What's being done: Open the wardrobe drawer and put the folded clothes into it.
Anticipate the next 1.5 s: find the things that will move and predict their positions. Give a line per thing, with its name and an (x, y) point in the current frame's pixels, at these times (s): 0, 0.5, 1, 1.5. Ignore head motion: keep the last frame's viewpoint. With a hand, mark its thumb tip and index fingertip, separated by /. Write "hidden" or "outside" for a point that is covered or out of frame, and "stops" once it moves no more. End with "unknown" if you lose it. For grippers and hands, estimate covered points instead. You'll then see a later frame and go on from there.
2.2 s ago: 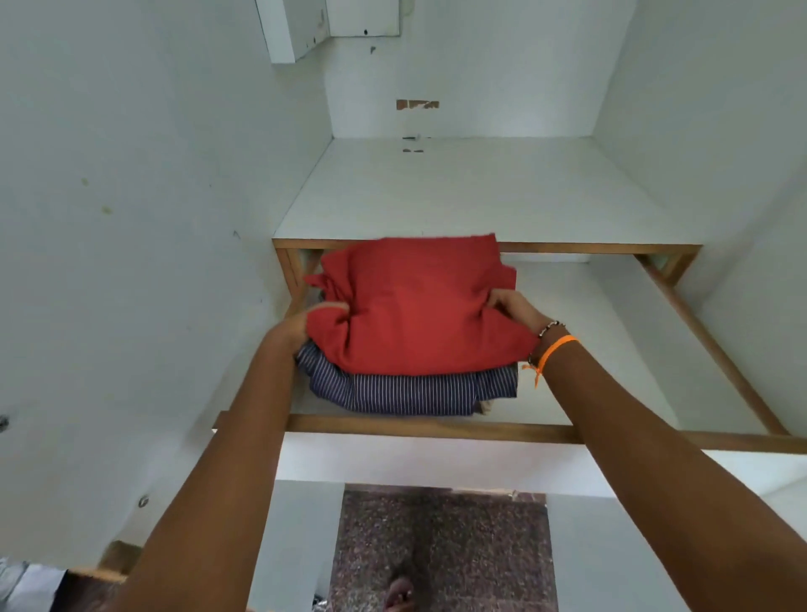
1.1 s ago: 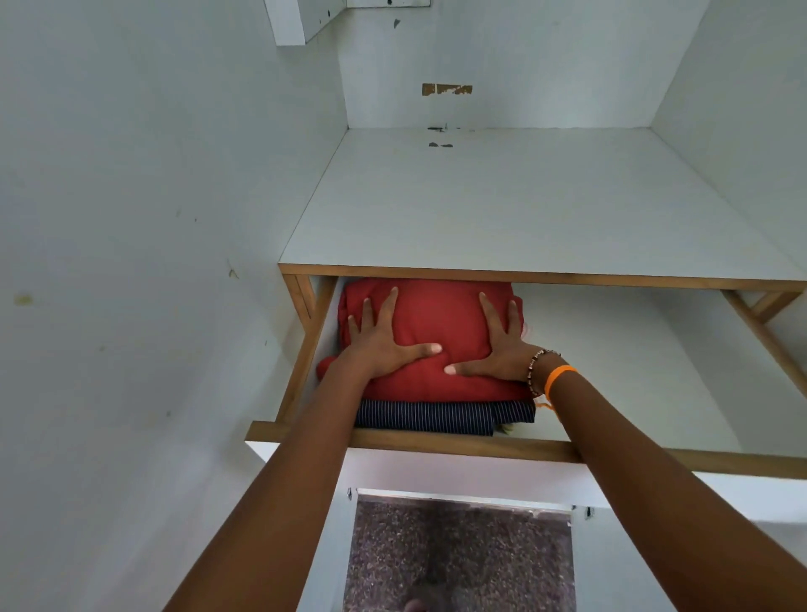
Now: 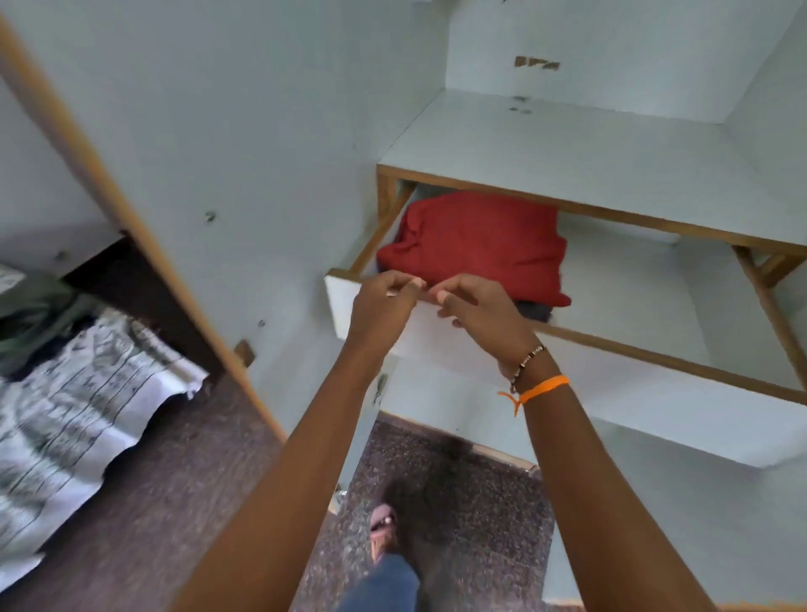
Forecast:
left hand: (416, 281)/(426, 287) (104, 479)/(113, 489) outside outside
right hand: (440, 295)/(429, 297) (132, 492)/(124, 504) outside outside

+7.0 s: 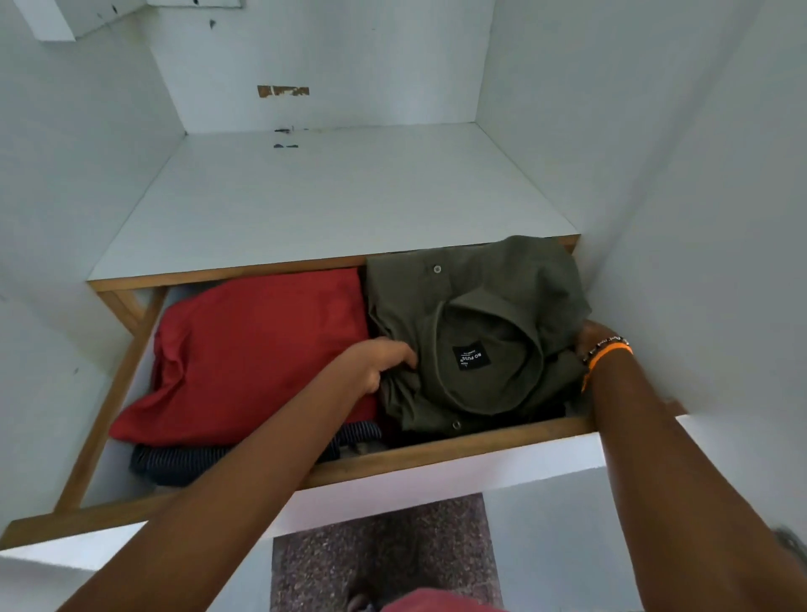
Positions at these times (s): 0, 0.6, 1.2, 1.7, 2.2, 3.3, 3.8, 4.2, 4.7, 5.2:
stack of folded red and striped clothes: (252, 366) (252, 366) (252, 366) (252, 366) (252, 366) (268, 335) (265, 328) (265, 328) hidden hidden
stack of folded clothes with olive green shirt: (477, 338) (471, 348) (454, 354) (452, 354) (462, 323) (462, 323) (462, 323) (462, 323) hidden hidden
white drawer with wooden trim: (378, 482) (378, 482) (378, 482) (378, 482) (378, 482) (378, 482) (391, 419) (374, 354) (361, 297) (362, 295)
left hand: (414, 370)/(412, 359) (438, 320)/(426, 271) (454, 296)/(433, 289) (479, 382)/(461, 327) (405, 379)/(360, 302) (320, 320)/(274, 278) (319, 441)/(330, 329) (334, 354)/(285, 262) (299, 301)/(296, 249) (302, 298)/(296, 254)
right hand: (560, 326)/(571, 314) (512, 287)/(506, 265) (505, 300)/(501, 280) (467, 303)/(493, 288) (409, 399)/(407, 335) (311, 328)/(319, 270) (396, 420)/(354, 336) (377, 343)/(398, 257) (405, 276)/(404, 240) (403, 275)/(401, 243)

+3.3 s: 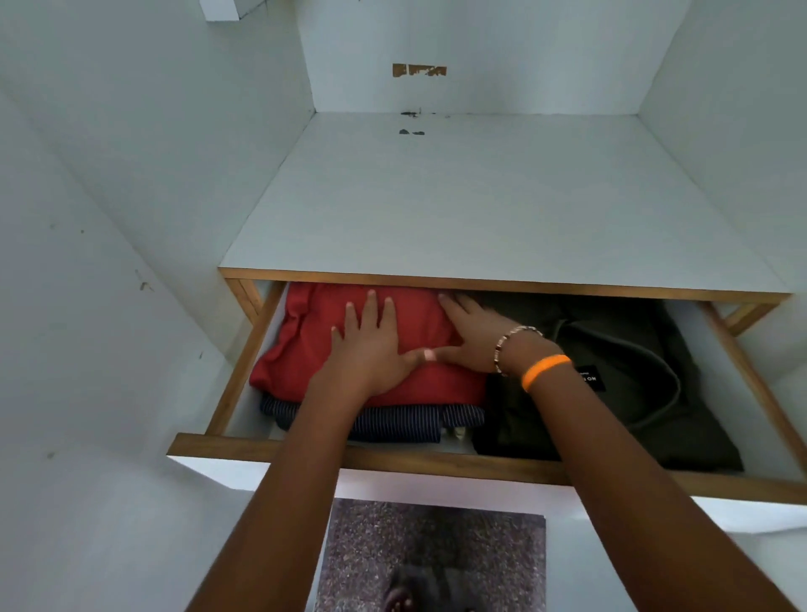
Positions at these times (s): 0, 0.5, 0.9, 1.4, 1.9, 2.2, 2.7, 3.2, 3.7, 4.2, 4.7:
white drawer with wooden trim: (492, 486) (492, 471) (484, 393) (474, 320) (476, 320) (573, 341) stops
wooden wardrobe door with handle: (76, 379) (76, 379) (76, 379) (76, 379) (76, 379) (76, 379) (76, 379) (76, 379) outside (232, 472) (324, 323)
left hand: (434, 349)/(389, 290) (416, 487)/(442, 361) (440, 386)/(408, 281) (407, 314)/(416, 261) (412, 313)/(415, 266) (442, 349)/(438, 322) outside/(326, 597) outside outside outside (438, 418)/(441, 405)
right hand: (421, 354)/(436, 287) (507, 489)/(469, 377) (492, 386)/(536, 292) (531, 308)/(540, 267) (530, 308)/(537, 270) (499, 336)/(499, 331) (410, 563)/(407, 570) outside outside outside (480, 386)/(486, 361)

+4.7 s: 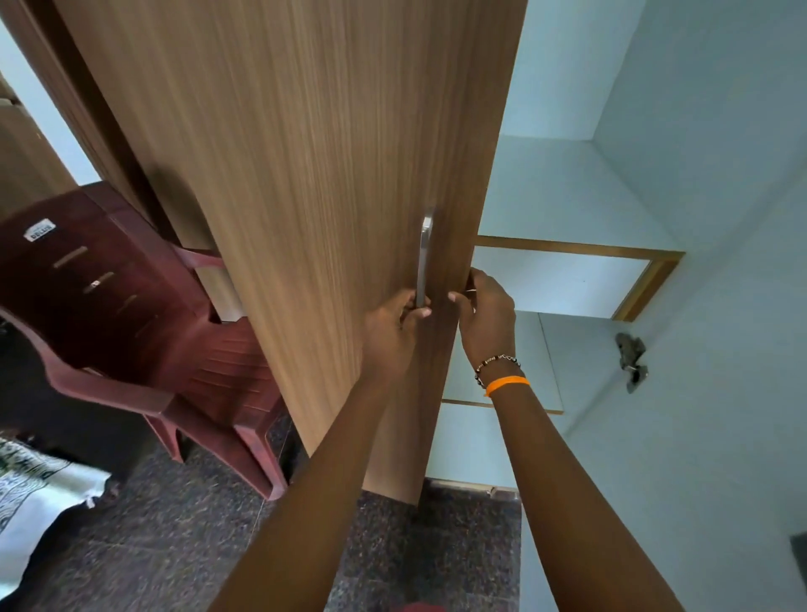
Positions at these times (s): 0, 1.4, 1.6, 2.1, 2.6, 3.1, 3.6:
wooden wardrobe door with handle: (353, 215) (421, 331) stops
wooden wardrobe door with handle and lock: (719, 416) (719, 416) (719, 416) (780, 344) (644, 240) (624, 220) (619, 210)
left hand: (423, 307)/(426, 300) (665, 495)/(668, 499) (788, 592)/(767, 532) (722, 554)/(710, 449) (528, 377)/(431, 296) (468, 305)/(422, 278) (462, 299)/(426, 278)
right hand: (455, 292)/(460, 277) (669, 579)/(660, 561) outside (688, 596)/(672, 561) (607, 306)/(587, 293) (531, 225)/(516, 234) (528, 223)/(512, 231)

